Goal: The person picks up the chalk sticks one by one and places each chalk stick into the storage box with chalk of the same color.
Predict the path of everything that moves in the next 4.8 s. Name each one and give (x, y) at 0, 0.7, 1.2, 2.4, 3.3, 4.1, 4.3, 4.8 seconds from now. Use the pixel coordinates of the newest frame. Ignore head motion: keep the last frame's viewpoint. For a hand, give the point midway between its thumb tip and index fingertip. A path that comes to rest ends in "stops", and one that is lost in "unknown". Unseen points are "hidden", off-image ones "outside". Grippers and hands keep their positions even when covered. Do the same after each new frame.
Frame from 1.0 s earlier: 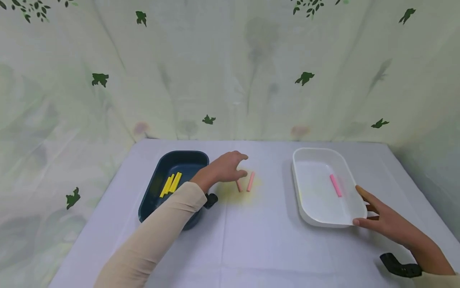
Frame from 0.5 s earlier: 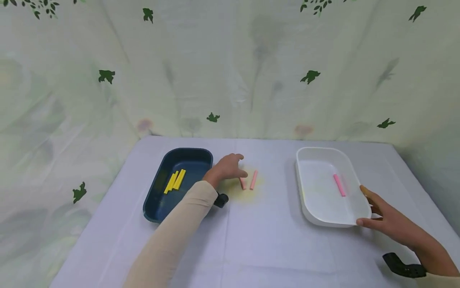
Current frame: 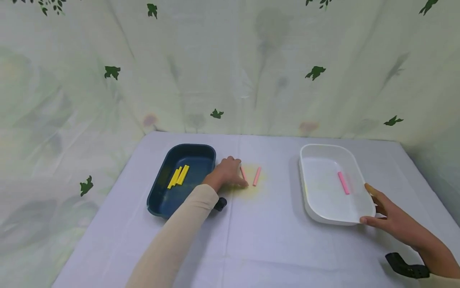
pink chalk stick: (243, 175) (244, 173) (248, 151) (278, 157) (307, 172) stops
left hand: (237, 172) (237, 175) (242, 151) (272, 157) (301, 171) stops

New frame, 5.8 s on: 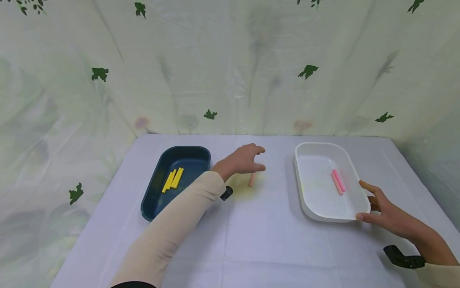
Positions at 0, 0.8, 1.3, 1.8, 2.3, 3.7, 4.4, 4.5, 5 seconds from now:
pink chalk stick: (252, 178) (252, 178) (252, 178) (253, 175) (254, 174) (264, 161) (291, 164) (293, 164) (303, 173)
left hand: (259, 160) (244, 170) (247, 175) (248, 177) (248, 177) (258, 161) (286, 166) (288, 166) (297, 173)

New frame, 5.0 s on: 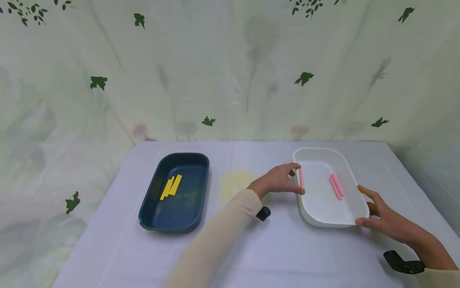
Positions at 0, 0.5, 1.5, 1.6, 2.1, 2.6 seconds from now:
pink chalk stick: (301, 178) (300, 178) (298, 177) (300, 177) (322, 189) (322, 189)

